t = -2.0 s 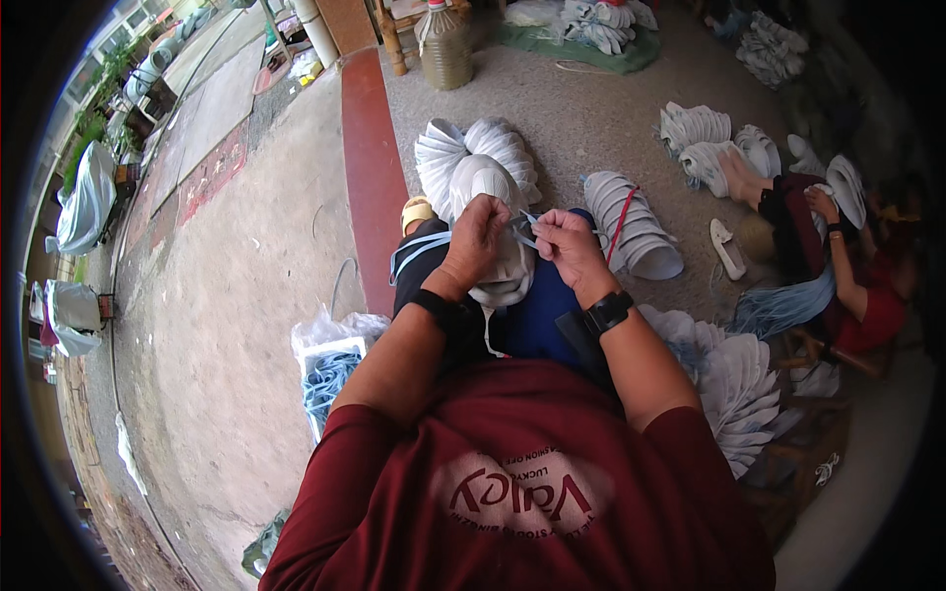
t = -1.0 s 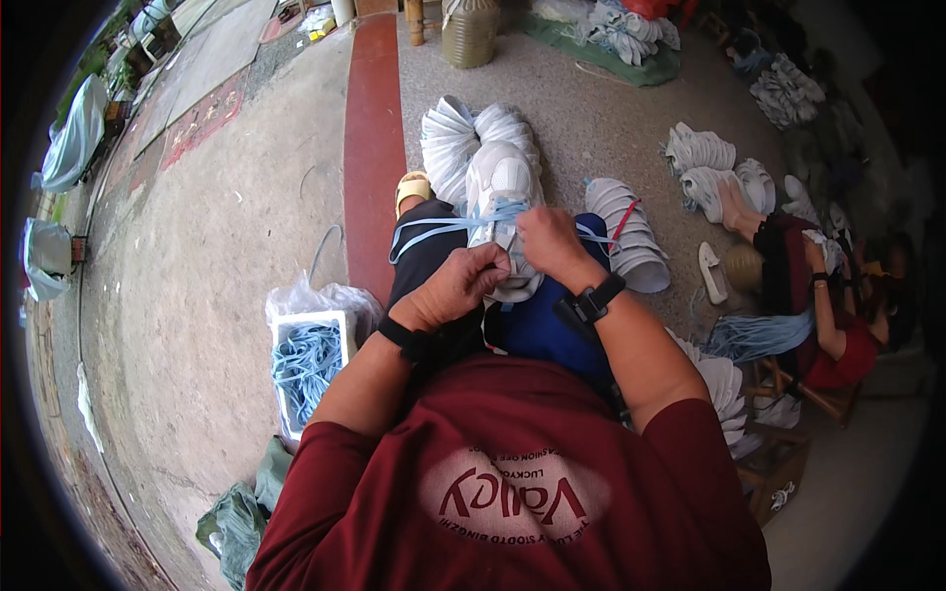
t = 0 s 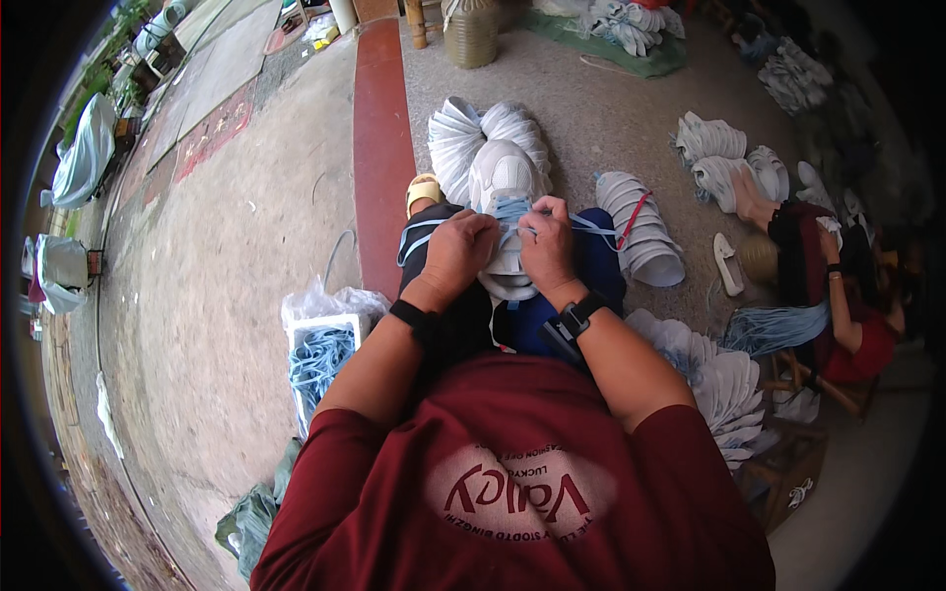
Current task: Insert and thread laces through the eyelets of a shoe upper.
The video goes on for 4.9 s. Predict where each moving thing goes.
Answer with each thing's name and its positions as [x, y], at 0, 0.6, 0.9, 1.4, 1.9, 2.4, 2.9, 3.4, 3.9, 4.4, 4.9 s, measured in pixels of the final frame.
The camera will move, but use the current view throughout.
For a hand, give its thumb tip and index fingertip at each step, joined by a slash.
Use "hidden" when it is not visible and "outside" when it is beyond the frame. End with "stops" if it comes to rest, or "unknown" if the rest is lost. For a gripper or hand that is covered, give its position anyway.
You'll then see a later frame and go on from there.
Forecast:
left hand: [492, 232]/[492, 228] [489, 224]/[485, 225] [495, 227]/[489, 224] [315, 249]/[309, 262] [434, 234]/[424, 224] [482, 200]/[486, 207] [477, 204]/[471, 209] [484, 204]/[479, 221] [488, 225]/[471, 230] [426, 275]/[408, 281] [407, 236]/[400, 247]
right hand: [524, 229]/[524, 227] [521, 241]/[525, 229] [524, 231]/[524, 221] [682, 240]/[683, 239] [587, 240]/[594, 221] [556, 205]/[552, 203] [547, 210]/[551, 231] [551, 216]/[556, 228] [641, 242]/[653, 233] [621, 254]/[625, 246] [536, 240]/[537, 224]

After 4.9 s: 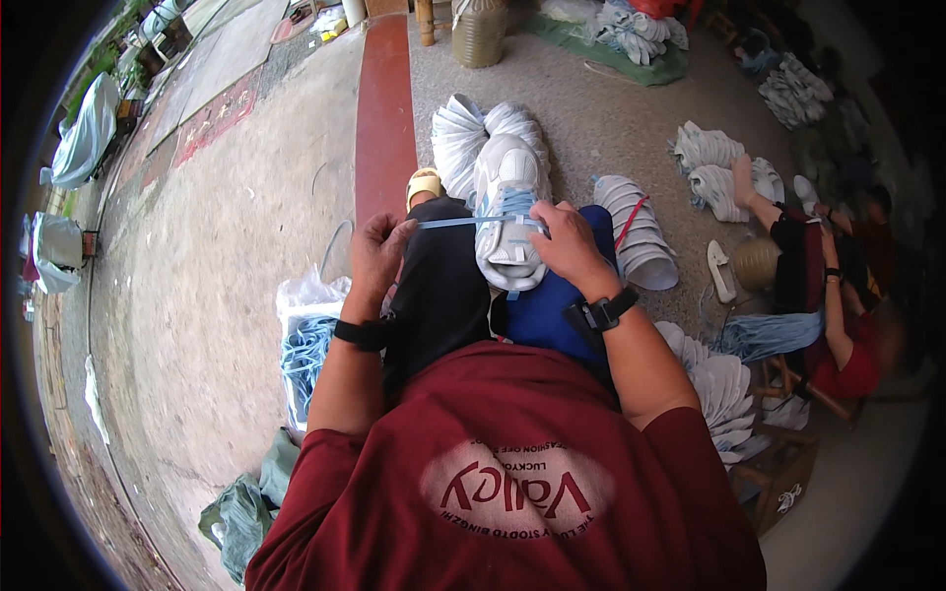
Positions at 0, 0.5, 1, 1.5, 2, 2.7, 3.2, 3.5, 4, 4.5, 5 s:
left hand: [410, 223]/[402, 234] [499, 232]/[500, 211] [494, 231]/[503, 217] [502, 219]/[500, 216] [506, 230]/[502, 225] [471, 238]/[467, 237] [288, 302]/[289, 302] [283, 349]/[283, 351] [374, 265]/[374, 274] [485, 217]/[479, 221] [482, 220]/[475, 225]
right hand: [537, 233]/[539, 217] [547, 225]/[544, 219] [535, 223]/[541, 226] [548, 219]/[556, 220] [563, 230]/[564, 232] [619, 267]/[622, 272] [695, 352]/[693, 356] [687, 391]/[685, 396] [625, 316]/[630, 321] [546, 214]/[558, 225] [538, 212]/[549, 218]

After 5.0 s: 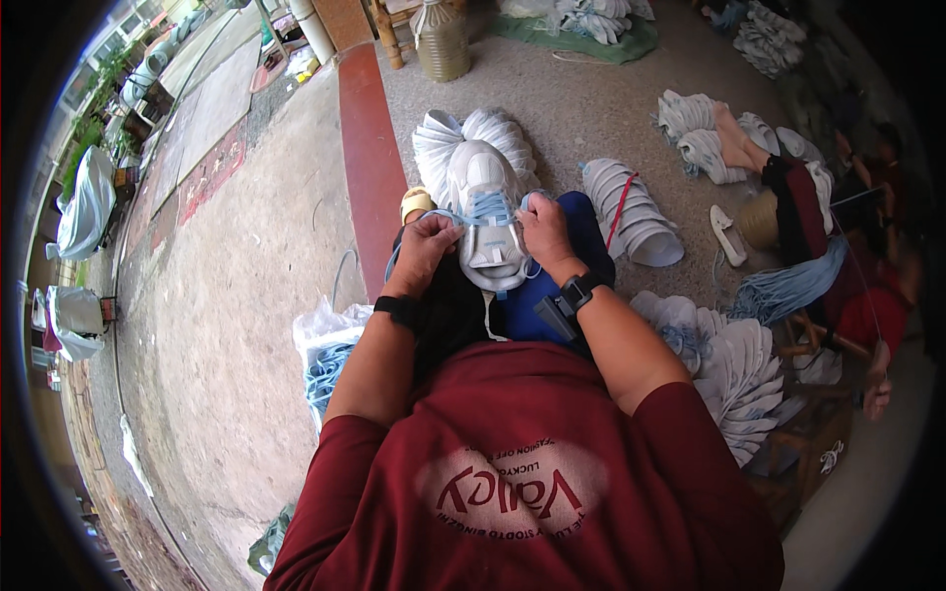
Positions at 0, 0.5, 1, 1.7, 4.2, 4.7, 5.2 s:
left hand: [461, 228]/[456, 234] [461, 229]/[456, 235] [480, 231]/[476, 239] [467, 217]/[465, 226] [490, 247]/[481, 244] [309, 311]/[309, 311] [440, 227]/[433, 218]
right hand: [515, 210]/[527, 213] [513, 208]/[525, 219] [518, 226]/[519, 223] [491, 257]/[497, 257] [583, 225]/[579, 238] [702, 260]/[705, 266] [534, 219]/[532, 209]

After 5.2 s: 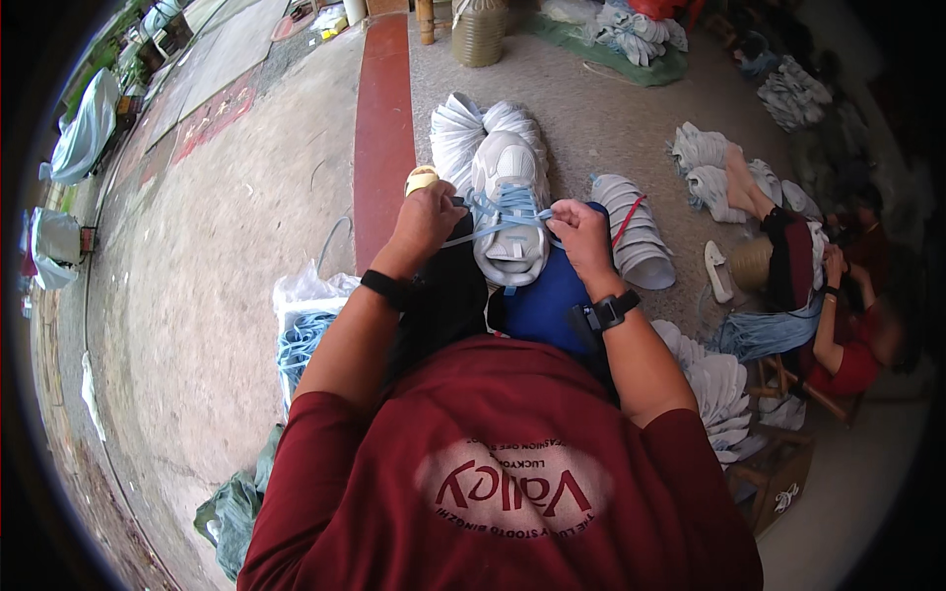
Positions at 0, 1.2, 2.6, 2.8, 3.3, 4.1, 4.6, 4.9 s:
left hand: [456, 211]/[450, 201] [455, 228]/[448, 230] [398, 219]/[393, 222] [389, 228]/[386, 226] [300, 243]/[302, 242] [370, 262]/[366, 275] [479, 212]/[468, 220] [476, 216]/[473, 219]
right hand: [552, 222]/[551, 211] [586, 244]/[587, 243] [656, 259]/[660, 260] [661, 257]/[663, 257] [720, 257]/[724, 256] [617, 291]/[625, 295] [544, 216]/[551, 223] [540, 220]/[551, 226]

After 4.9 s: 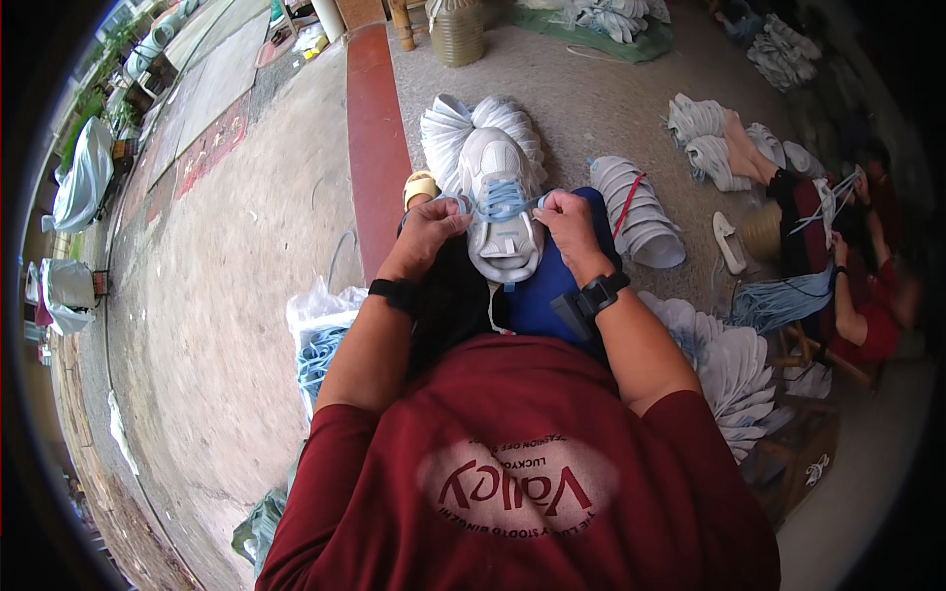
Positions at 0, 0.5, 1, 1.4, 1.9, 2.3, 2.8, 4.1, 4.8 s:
left hand: [468, 217]/[466, 219] [465, 220]/[460, 222] [482, 220]/[475, 230] [484, 222]/[476, 223] [476, 216]/[476, 214] [462, 201]/[457, 209] [481, 211]/[477, 220] [480, 221]/[478, 219] [495, 223]/[492, 223]
right hand: [535, 212]/[546, 217] [526, 211]/[533, 216] [530, 222]/[528, 219] [535, 220]/[529, 216] [502, 255]/[503, 255] [503, 227]/[498, 221] [507, 232]/[497, 218] [494, 225]/[497, 224] [539, 248]/[541, 261]

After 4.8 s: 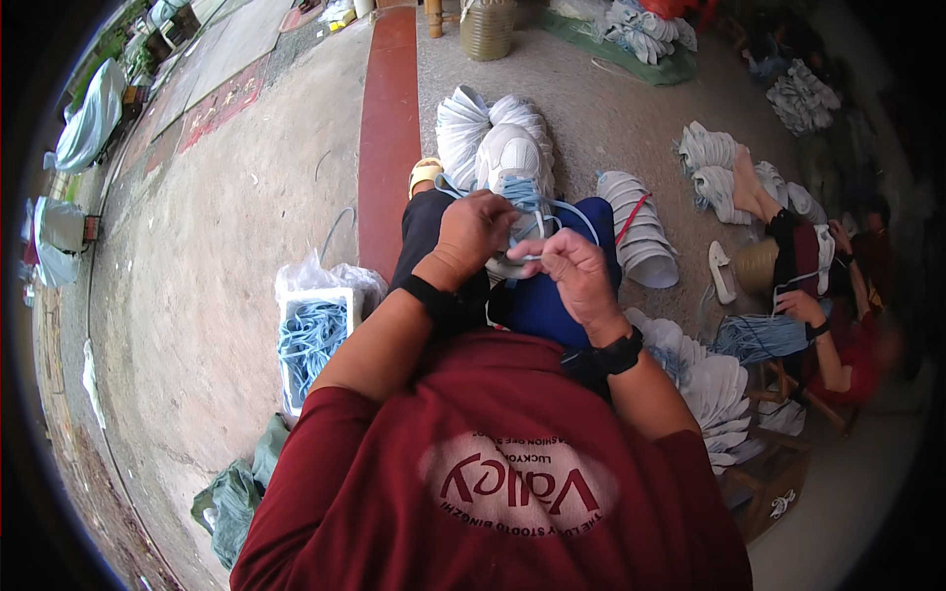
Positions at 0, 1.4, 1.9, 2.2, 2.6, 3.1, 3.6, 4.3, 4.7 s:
left hand: [506, 219]/[503, 218] [346, 251]/[350, 248] [405, 242]/[406, 250] [482, 222]/[481, 232] [468, 203]/[467, 210] [497, 231]/[488, 241] [488, 209]/[486, 217] [487, 205]/[486, 214] [487, 212]/[482, 216]
right hand: [550, 249]/[550, 262] [677, 288]/[677, 283] [626, 287]/[632, 292] [557, 224]/[567, 230] [545, 219]/[557, 225] [542, 231]/[546, 229] [535, 229]/[535, 227] [514, 234]/[507, 221] [514, 239]/[507, 220]

